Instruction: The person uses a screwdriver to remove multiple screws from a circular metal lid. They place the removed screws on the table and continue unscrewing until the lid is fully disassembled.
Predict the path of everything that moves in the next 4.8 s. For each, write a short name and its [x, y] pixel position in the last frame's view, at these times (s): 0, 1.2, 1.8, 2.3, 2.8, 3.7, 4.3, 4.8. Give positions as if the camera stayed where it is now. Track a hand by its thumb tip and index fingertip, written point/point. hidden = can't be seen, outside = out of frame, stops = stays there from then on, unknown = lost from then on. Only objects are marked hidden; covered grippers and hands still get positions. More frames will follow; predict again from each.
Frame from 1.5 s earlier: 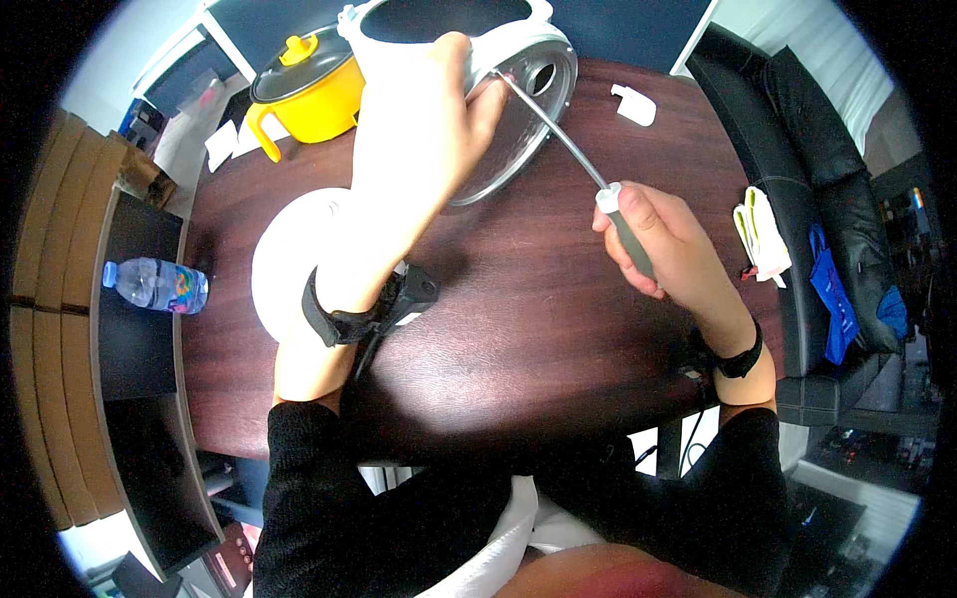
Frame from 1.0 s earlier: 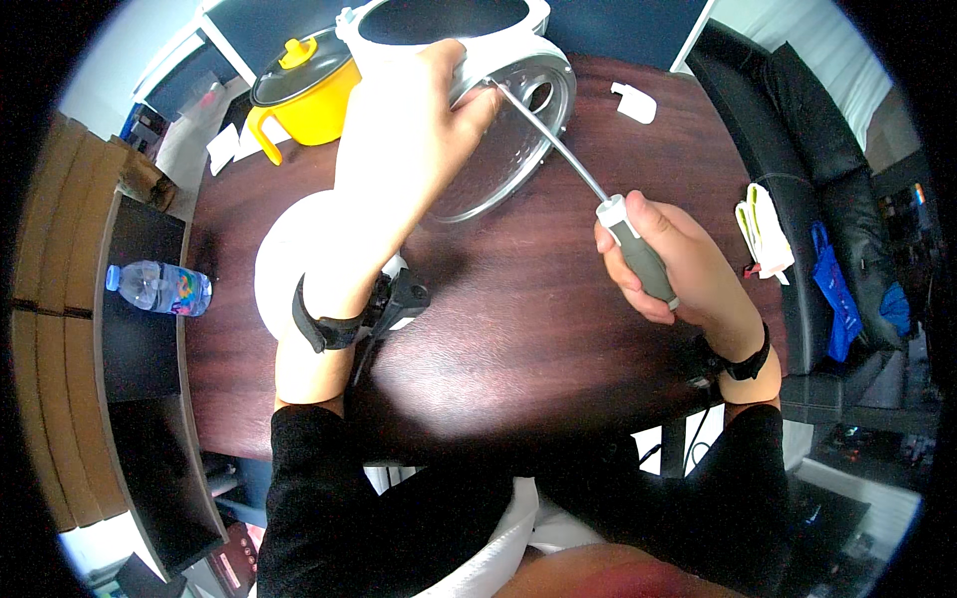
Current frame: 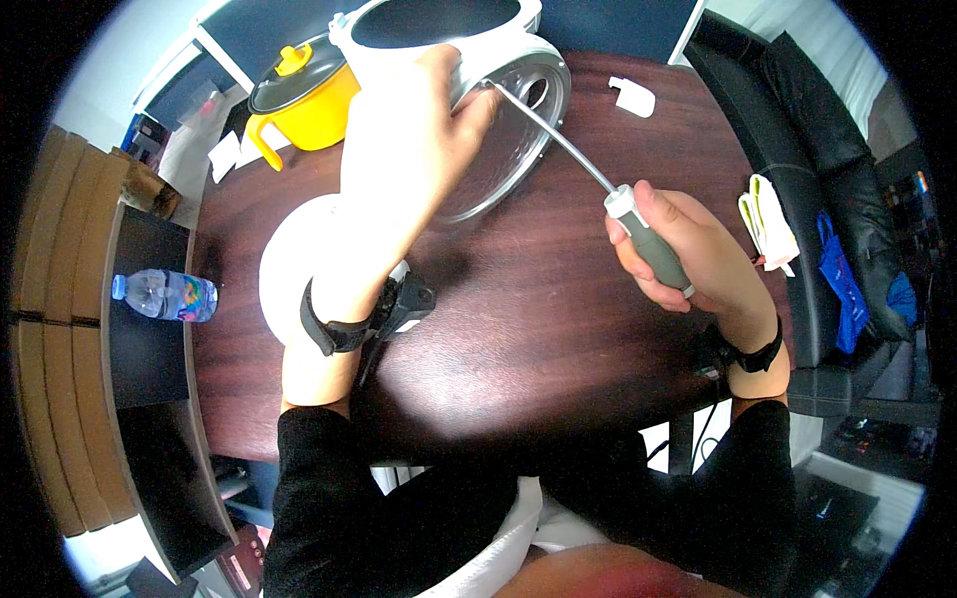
screwdriver with gray-green handle: [615, 193] [597, 208] [616, 172] [591, 196] [584, 210] [626, 185] [595, 202] [592, 204]
round dimpled metal lid with white rim: [478, 132] [469, 143] [465, 142] [462, 146] [459, 157] [470, 158] [469, 150] [474, 149]
small metal screw: [487, 82] [485, 93] [479, 94] [486, 85] [470, 96] [480, 105] [488, 91] [483, 92]
left hand: [487, 93]/[452, 74] [478, 102]/[446, 80] [477, 102]/[441, 84] [477, 97]/[432, 79] [469, 105]/[428, 72] [478, 115]/[444, 86] [481, 102]/[443, 69] [484, 98]/[451, 74]
right hand: [635, 180]/[615, 241] [615, 189]/[597, 259] [609, 187]/[633, 187] [610, 183]/[592, 246] [606, 194]/[581, 264] [622, 206]/[635, 197] [614, 192]/[595, 253] [605, 199]/[594, 256]

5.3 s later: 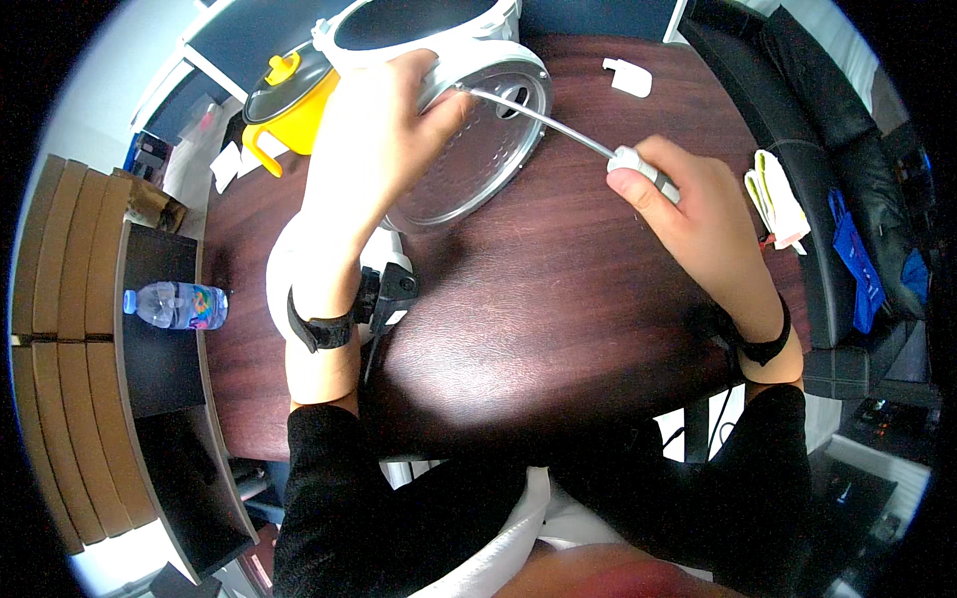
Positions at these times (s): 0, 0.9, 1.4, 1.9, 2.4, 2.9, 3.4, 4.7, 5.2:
screwdriver with gray-green handle: [616, 155] [582, 186] [579, 191] [628, 148] [592, 178] [581, 186] [586, 186] [578, 168] [605, 154]
left hand: [466, 97]/[428, 77] [466, 91]/[423, 71] [462, 89]/[424, 74] [466, 101]/[432, 76] [467, 93]/[416, 64] [461, 90]/[423, 79] [460, 93]/[426, 77] [462, 90]/[409, 60] [458, 91]/[420, 59]
right hand: [612, 172]/[639, 181] [603, 173]/[589, 239] [599, 178]/[586, 242] [620, 164]/[659, 161] [614, 160]/[602, 234] [601, 170]/[590, 244] [591, 187]/[596, 234] [606, 201]/[590, 218] [620, 194]/[619, 153]

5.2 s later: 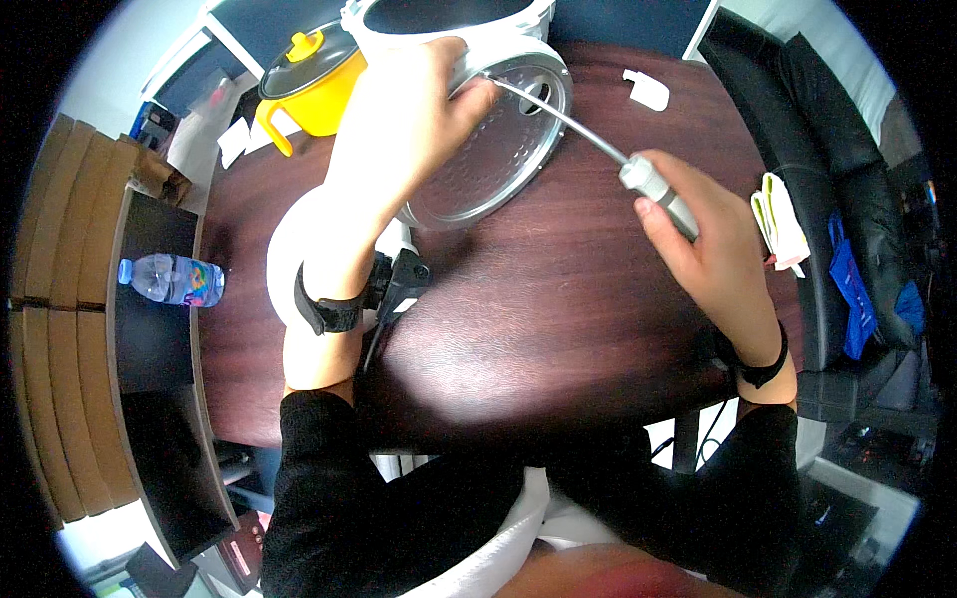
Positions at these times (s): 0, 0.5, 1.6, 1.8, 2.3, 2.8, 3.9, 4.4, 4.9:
screwdriver with gray-green handle: [628, 163] [649, 154] [623, 177] [625, 179] [626, 180] [630, 179] [603, 188] [645, 106] [643, 127]
right hand: [640, 203]/[642, 164] [680, 190]/[684, 162] [651, 251]/[645, 188] [653, 251]/[650, 189] [654, 255]/[651, 192] [658, 255]/[654, 195] [610, 259]/[629, 198] [706, 158]/[676, 108] [689, 189]/[679, 129]

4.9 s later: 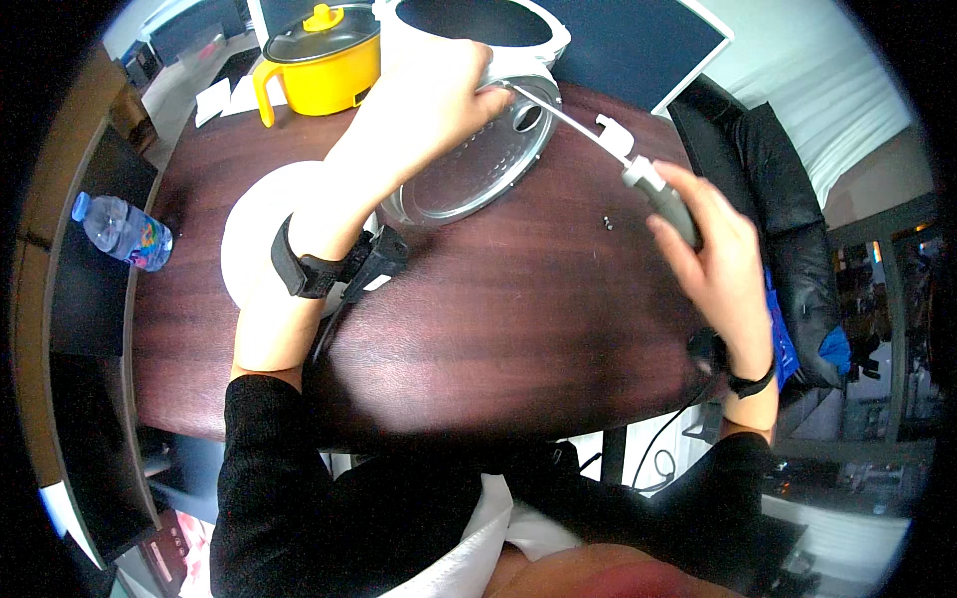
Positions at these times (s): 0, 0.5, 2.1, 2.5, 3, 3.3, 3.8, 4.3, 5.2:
screwdriver with gray-green handle: [630, 164] [576, 211] [587, 197] [582, 197] [629, 161] [650, 160] [550, 283] stops
right hand: [657, 221]/[660, 171] [574, 267]/[582, 226] [596, 250]/[601, 217] [590, 251]/[594, 217] [665, 212]/[656, 160] [672, 204]/[677, 163] [566, 318]/[577, 297] [523, 123]/[540, 122] [515, 97]/[531, 88]

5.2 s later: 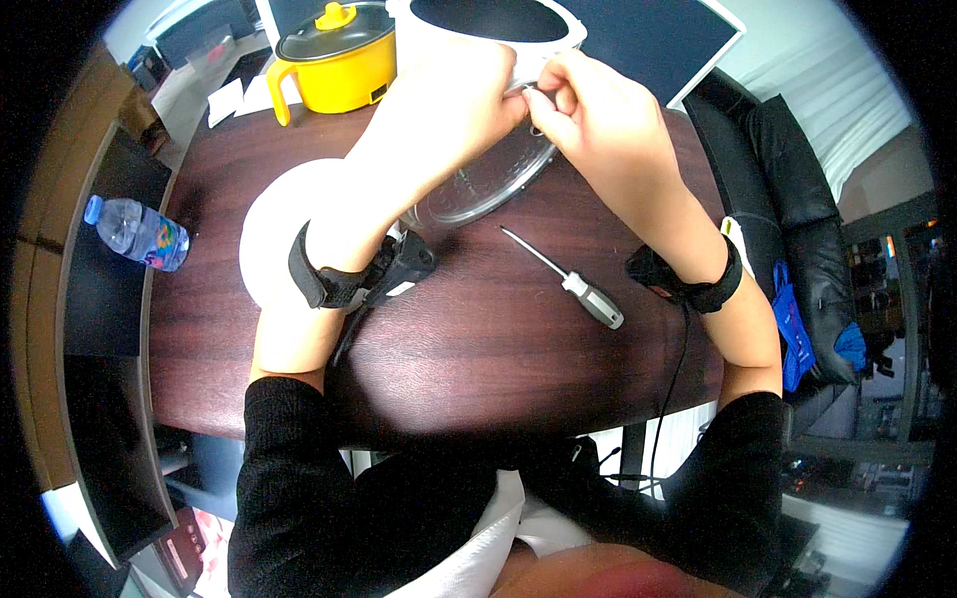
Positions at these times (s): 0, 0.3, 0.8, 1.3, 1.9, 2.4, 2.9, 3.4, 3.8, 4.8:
round dimpled metal lid with white rim: [481, 149] [483, 152] [479, 155] [482, 157] [485, 149] [487, 148] [485, 146] [503, 135] [562, 122] [575, 145]
small metal screw: [529, 87] [529, 83] [526, 86] hidden hidden hidden [630, 224] stops
left hand: [513, 92]/[495, 73] [525, 95]/[496, 76] [516, 93]/[491, 86] [520, 91]/[499, 86] [517, 94]/[485, 75] [509, 90]/[483, 70] [503, 96]/[474, 52] [517, 80]/[483, 60] [551, 60]/[534, 53] [560, 108]/[539, 67]
right hand: [537, 94]/[553, 85] [533, 93]/[551, 102] [528, 99]/[542, 88] [528, 98]/[546, 101] [608, 147]/[620, 148] [653, 244]/[659, 254] [636, 223]/[640, 229] [620, 166]/[617, 164] [655, 138]/[633, 127] [666, 141]/[663, 124]

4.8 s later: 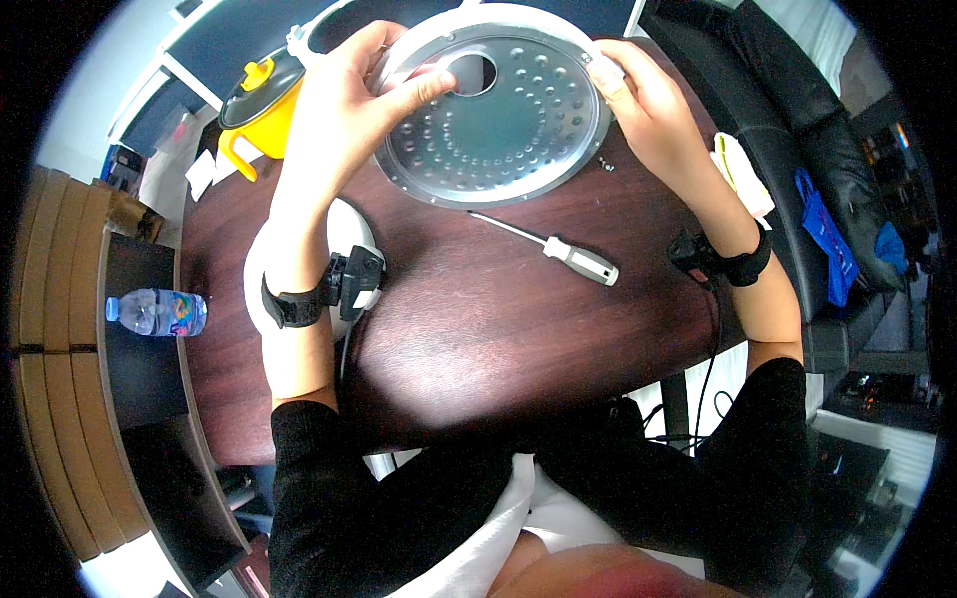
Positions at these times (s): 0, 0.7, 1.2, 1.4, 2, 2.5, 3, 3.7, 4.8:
screwdriver with gray-green handle: [547, 244] [547, 244] [557, 249] [588, 229] [579, 162] [566, 166] [570, 151] [613, 76] [581, 115]
round dimpled metal lid with white rim: [490, 112] [471, 139] [469, 140] [457, 136] [451, 138] [448, 139] [447, 138] [450, 138] [434, 133]
left hand: [451, 85]/[423, 54] [457, 115]/[421, 92] [462, 109]/[427, 91] [453, 104]/[427, 73] [455, 92]/[421, 75] [454, 91]/[414, 87] [457, 91]/[407, 89] [459, 94]/[414, 80] [443, 77]/[405, 47]
right hand: [590, 71]/[585, 54] [576, 148]/[578, 109] [591, 277]/[594, 253] [628, 254]/[628, 240] [615, 201]/[584, 197] [585, 216]/[588, 205] [584, 199]/[594, 170] [653, 105]/[641, 62] [592, 152]/[597, 116]

